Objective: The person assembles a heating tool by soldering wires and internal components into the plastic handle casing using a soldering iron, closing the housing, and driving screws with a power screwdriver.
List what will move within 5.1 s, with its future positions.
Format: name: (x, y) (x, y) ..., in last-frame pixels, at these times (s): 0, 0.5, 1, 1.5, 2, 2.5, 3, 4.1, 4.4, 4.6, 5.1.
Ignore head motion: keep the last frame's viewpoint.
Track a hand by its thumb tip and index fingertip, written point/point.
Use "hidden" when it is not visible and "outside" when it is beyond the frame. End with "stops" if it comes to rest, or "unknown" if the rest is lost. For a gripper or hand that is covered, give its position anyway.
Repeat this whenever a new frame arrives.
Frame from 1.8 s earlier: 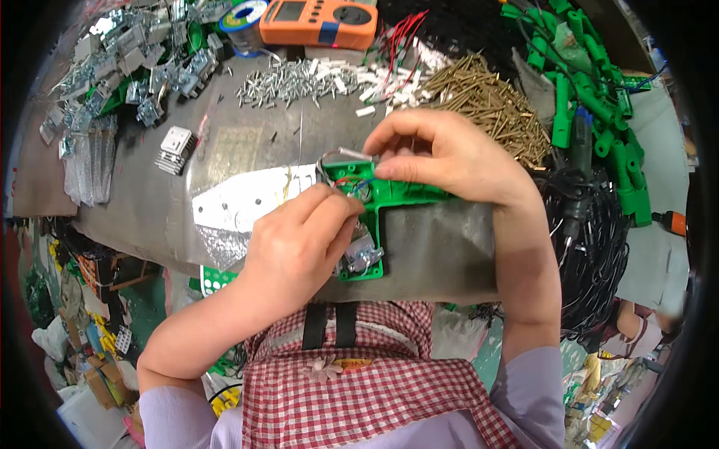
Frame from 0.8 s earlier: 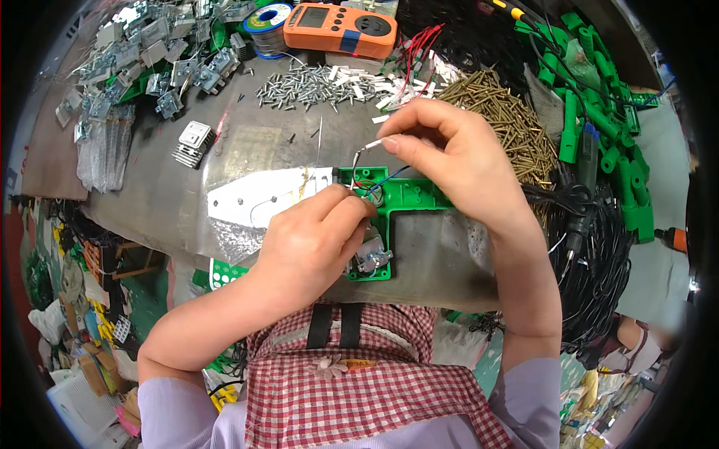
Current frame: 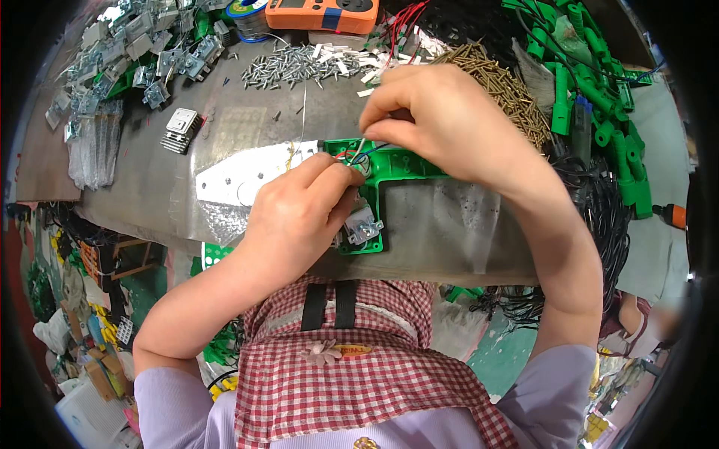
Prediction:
heating tool with green casing and silver plate: (334, 166) (334, 166) (343, 162) (342, 167) (347, 168) (349, 170) (352, 169) (340, 170) (341, 171) (345, 169) (338, 173)
metal thermostat with heat sink: (359, 227) (360, 229) (360, 226) (354, 225) (349, 225) (345, 232) stops
wire with white sleeve: (361, 146) (367, 143) hidden hidden hidden hidden hidden (377, 147) stops
left hand: (345, 196)/(352, 181) (340, 192)/(350, 182) (337, 193)/(350, 184) (332, 200)/(348, 185) (338, 195)/(343, 189) (331, 205)/(336, 198) (335, 200)/(342, 196) (316, 197)/(319, 187) (323, 211)/(328, 200) (327, 204)/(329, 198) (324, 220)/(319, 189)
right hand: (376, 131)/(370, 119) (388, 128)/(391, 122) (409, 184)/(416, 157) (346, 255)/(369, 199) (346, 252)/(367, 202) (343, 255)/(364, 206) (343, 258)/(367, 209) (342, 254)/(367, 206) (337, 256)/(364, 207) (344, 254)/(369, 208) (448, 203)/(458, 184)

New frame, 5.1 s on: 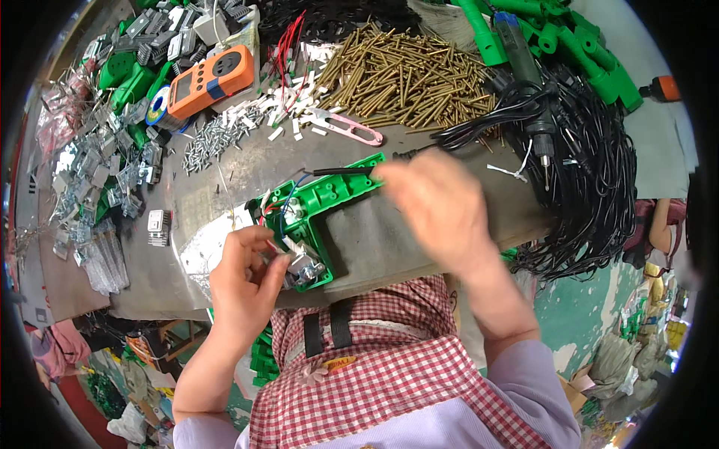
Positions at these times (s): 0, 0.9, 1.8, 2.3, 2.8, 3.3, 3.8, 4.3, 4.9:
bundled black power cord: (477, 126) (503, 153) hidden hidden (490, 164) stops
metal thermostat with heat sink: (303, 267) hidden (316, 270) (316, 271) (315, 270) (312, 273) (318, 261) (318, 270) (320, 269)
wire with white sleeve: (266, 199) (266, 199) (284, 184) (264, 217) hidden hidden hidden hidden hidden
left hand: (285, 260)/(266, 237) (341, 282)/(351, 224) (315, 293)/(309, 251) (319, 291)/(311, 257) (318, 293)/(313, 263) (315, 287)/(312, 261) (317, 286)/(304, 247) (321, 294)/(300, 264) (320, 294)/(302, 267)
right hand: (383, 201)/(383, 179) (420, 204)/(420, 197) (373, 200)/(373, 178) (296, 202)/(291, 194) (301, 234)/(302, 230) (307, 236)/(306, 227) (310, 230)/(299, 221) (312, 224)/(300, 222) (302, 231)/(308, 222)

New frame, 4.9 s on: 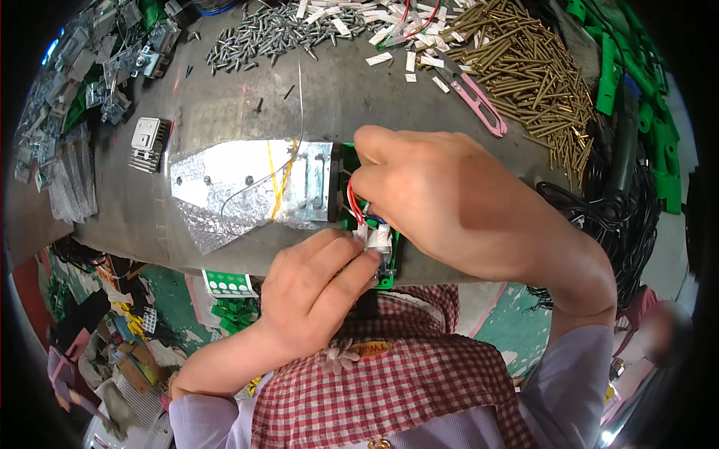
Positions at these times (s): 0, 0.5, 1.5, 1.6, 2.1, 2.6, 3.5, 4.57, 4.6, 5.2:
heating tool with green casing and silver plate: (339, 182) (346, 180) (351, 182) (351, 181) (361, 179) (349, 178) (320, 178) (349, 170) stops
green plastic housing cover: hidden hidden hidden hidden hidden hidden hidden (519, 88) (519, 88) (594, 224)
metal thermostat with heat sink: (380, 254) (378, 250) (380, 239) (380, 239) (378, 234) (378, 236) (365, 235) (377, 237) stops
left hand: (364, 278)/(367, 253) (361, 281)/(386, 251) (370, 276)/(377, 248) (370, 277)/(377, 247) (371, 278)/(380, 245) (370, 276)/(379, 244) (348, 261)/(364, 240) (358, 274)/(373, 237) stops
right hand: (384, 208)/(395, 199) (390, 204)/(380, 196) (394, 204)/(398, 194) (395, 202)/(397, 193) (418, 185)/(413, 155) (374, 191)/(368, 168) (390, 187)/(390, 160) (580, 97)/(592, 63) (574, 101)/(582, 51) (554, 216)/(541, 161)

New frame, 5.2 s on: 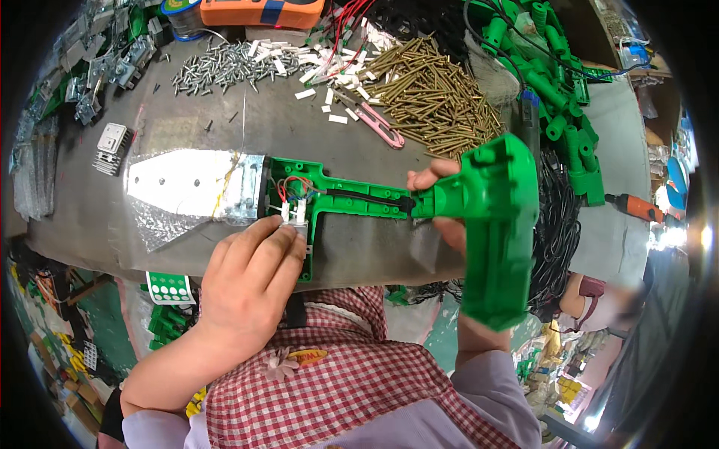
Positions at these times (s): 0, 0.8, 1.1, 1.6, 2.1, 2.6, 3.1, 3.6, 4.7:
heating tool with green casing and silver plate: (279, 189) (270, 188) (258, 187) (255, 190) (219, 193) (221, 180) (262, 195) stops
green plastic housing cover: (494, 213) (346, 212) (329, 204) (311, 216) (316, 214) (309, 200) (302, 213) stops
metal thermostat with heat sink: (295, 232) (281, 247) (264, 272) stops
left hand: (288, 274)/(298, 237) (287, 264)/(280, 204) (272, 281)/(263, 177) (279, 281)/(265, 183) (335, 226)/(339, 137) (337, 212)/(343, 147) (286, 193)/(244, 159) (211, 103)/(213, 87) (274, 307)/(284, 290)
right hand: (447, 204)/(434, 166) (371, 222)/(362, 174) (362, 214)/(356, 169) (291, 245)/(293, 149) (342, 205)/(349, 151) (338, 202)/(338, 164) (303, 107)/(302, 96) (283, 99)/(274, 84) (322, 294)/(326, 282)

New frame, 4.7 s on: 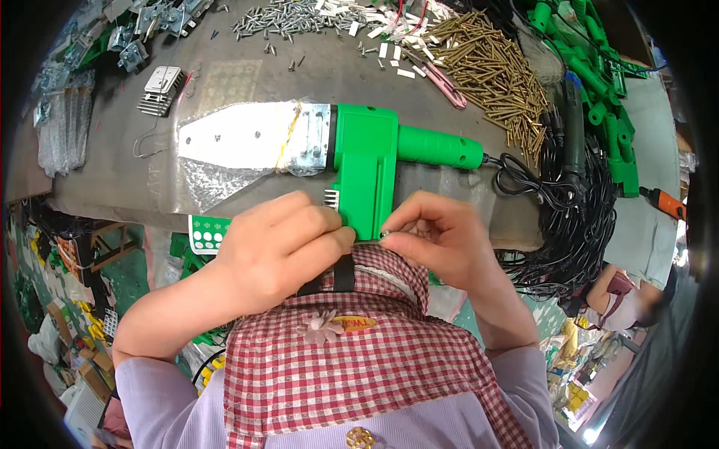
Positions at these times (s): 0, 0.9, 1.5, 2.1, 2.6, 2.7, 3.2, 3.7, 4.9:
heating tool with green casing and silver plate: (330, 137) (330, 137) (330, 137) (330, 137) (324, 148) (327, 145) (350, 148) (321, 154) (341, 154)
green plastic housing cover: (373, 157) (373, 157) (373, 157) (373, 157) (365, 165) (366, 162) (367, 185) (355, 162) (363, 170)
dark electric screwdriver: (574, 135) (574, 135) (574, 135) (574, 135) (574, 135) (574, 135) (574, 135) (574, 135) (574, 119)
left hand: (332, 255)/(348, 234) (364, 150)/(372, 96) (280, 68)/(289, 62) (263, 77)/(279, 64) (442, 129)/(457, 114) (445, 139)/(461, 123) (439, 152)/(458, 133) (482, 105)/(499, 102) (394, 134)/(424, 124)
right hand: (383, 244)/(388, 231) (390, 123)/(376, 73) (439, 87)/(439, 76) (446, 178)/(462, 164) (437, 165)/(459, 156) (439, 176)/(457, 162) (505, 151)/(512, 148) (532, 162)/(541, 155) (556, 141)/(582, 126)

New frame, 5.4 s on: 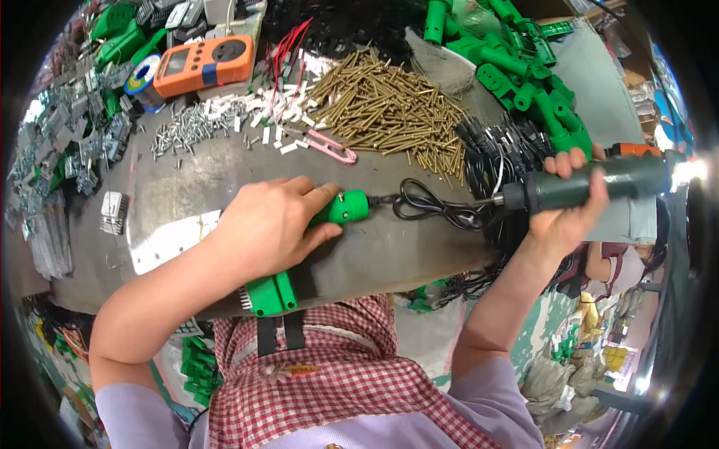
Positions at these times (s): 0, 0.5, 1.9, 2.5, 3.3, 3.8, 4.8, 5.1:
heating tool with green casing and silver plate: (230, 233) (240, 231) (248, 231) (251, 228) (269, 230) (263, 236) (275, 261) (279, 256)
green plastic housing cover: (275, 269) (278, 287) (286, 299) (291, 292) (310, 227) (302, 234) (312, 272) (312, 274)
dark electric screwdriver: (590, 185) (479, 206) (381, 232) (349, 286) (316, 394) (215, 400) (150, 227) (128, 191)
left hand: (329, 235)/(327, 194) (336, 253)/(352, 219) (340, 253)/(353, 219) (340, 234)/(343, 222) (305, 254)/(305, 169) (274, 267)/(307, 206) (277, 290)/(304, 261) (276, 290)/(302, 264)
right hand: (600, 176)/(593, 143) (536, 240)/(546, 120) (452, 320)/(451, 124) (416, 312)/(462, 132) (396, 413)/(332, 328) (364, 402)/(293, 333) (327, 305)/(302, 107) (298, 289)/(215, 132)

